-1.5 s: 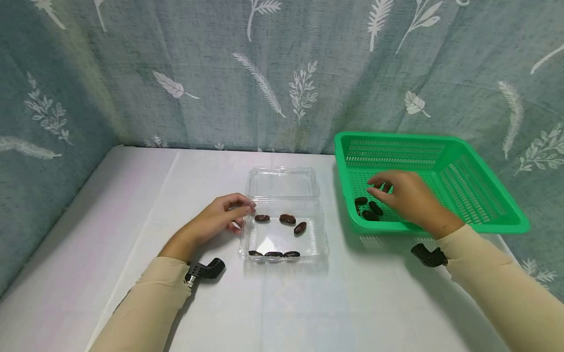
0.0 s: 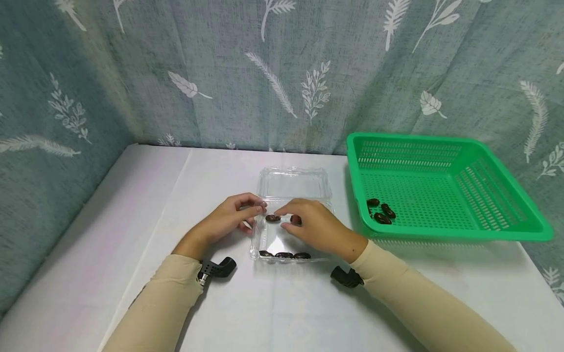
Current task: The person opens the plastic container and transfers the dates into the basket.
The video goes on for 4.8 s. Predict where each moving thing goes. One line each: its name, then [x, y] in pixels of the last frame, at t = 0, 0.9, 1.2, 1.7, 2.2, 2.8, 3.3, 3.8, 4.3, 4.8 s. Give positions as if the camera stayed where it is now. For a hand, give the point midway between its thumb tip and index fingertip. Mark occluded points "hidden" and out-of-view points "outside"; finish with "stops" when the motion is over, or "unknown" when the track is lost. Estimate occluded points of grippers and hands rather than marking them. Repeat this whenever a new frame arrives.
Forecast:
dark brown date: [273, 219] [275, 220] [276, 221] [278, 227] [282, 229] [316, 235] [346, 207] [379, 185] [385, 201] [380, 204]
right hand: [271, 220] [266, 223] [267, 225] [270, 230] [273, 231] [307, 236] [338, 211] [370, 188] [376, 199] [374, 203]

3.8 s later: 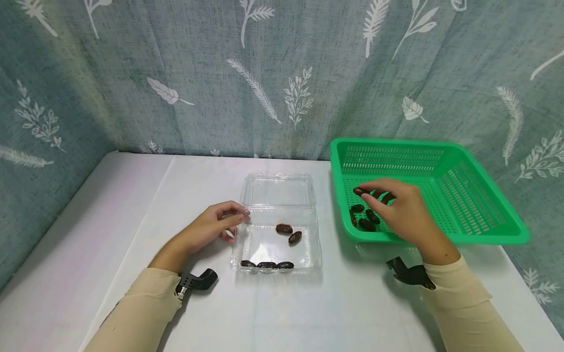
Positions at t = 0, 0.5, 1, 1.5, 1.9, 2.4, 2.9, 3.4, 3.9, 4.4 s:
dark brown date: [361, 191] [368, 206] [364, 209] [363, 214] stops
right hand: [352, 194] [360, 204] [358, 208] [358, 204] [351, 188] [317, 218] [288, 238] [244, 247] [240, 254] [239, 261]

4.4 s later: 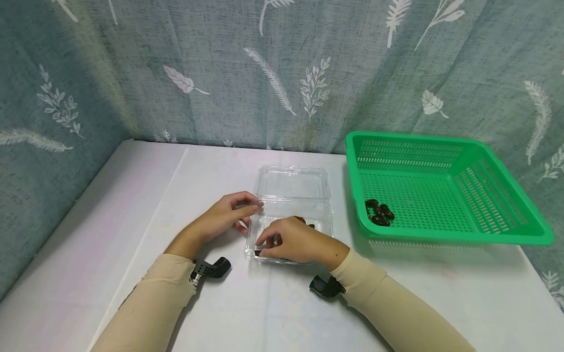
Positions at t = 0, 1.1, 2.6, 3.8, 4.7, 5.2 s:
dark brown date: [259, 253] [261, 252] [290, 206] [392, 193] [396, 209] [396, 209]
right hand: [253, 252] [258, 253] [284, 209] [381, 194] [386, 204] [368, 191]

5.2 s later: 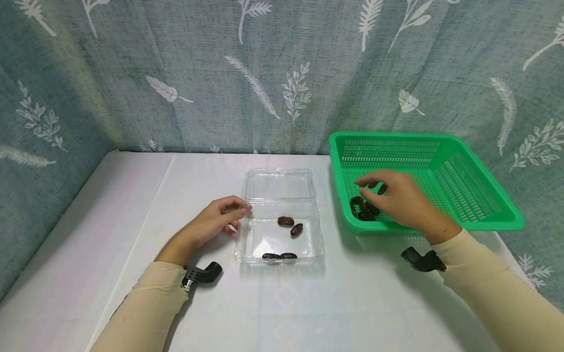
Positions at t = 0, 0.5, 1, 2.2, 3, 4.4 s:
dark brown date: [285, 221] [285, 221] [285, 221] [282, 222] [277, 221] [346, 188]
right hand: [350, 189] [306, 214] [272, 221] [276, 224] [273, 224] [344, 193]

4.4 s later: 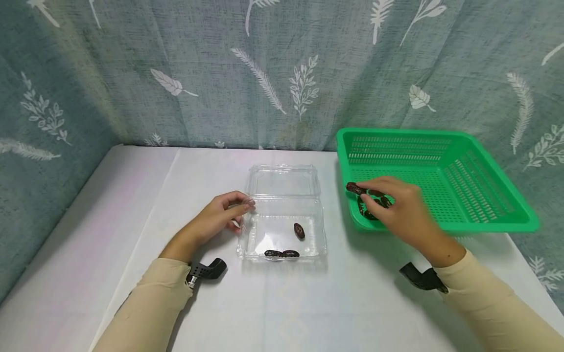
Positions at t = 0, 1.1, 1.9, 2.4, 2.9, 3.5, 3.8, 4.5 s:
dark brown date: [355, 188] [395, 190] [393, 201] stops
right hand: [352, 192] [388, 191] [387, 191] [371, 180] [315, 203] [283, 218] [284, 219] [294, 217]

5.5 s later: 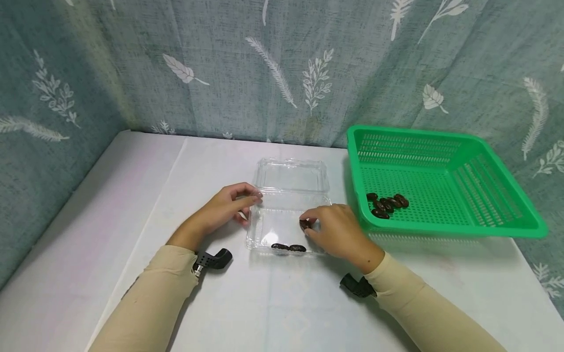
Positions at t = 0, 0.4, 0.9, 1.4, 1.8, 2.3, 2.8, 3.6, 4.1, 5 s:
dark brown date: [306, 224] [305, 218] [310, 215] [309, 210] [304, 210] [361, 185] [395, 183] [390, 192] stops
right hand: [295, 225] [296, 219] [302, 216] [302, 211] [298, 212] [355, 189] [386, 186] [381, 190] [373, 182] [271, 228]

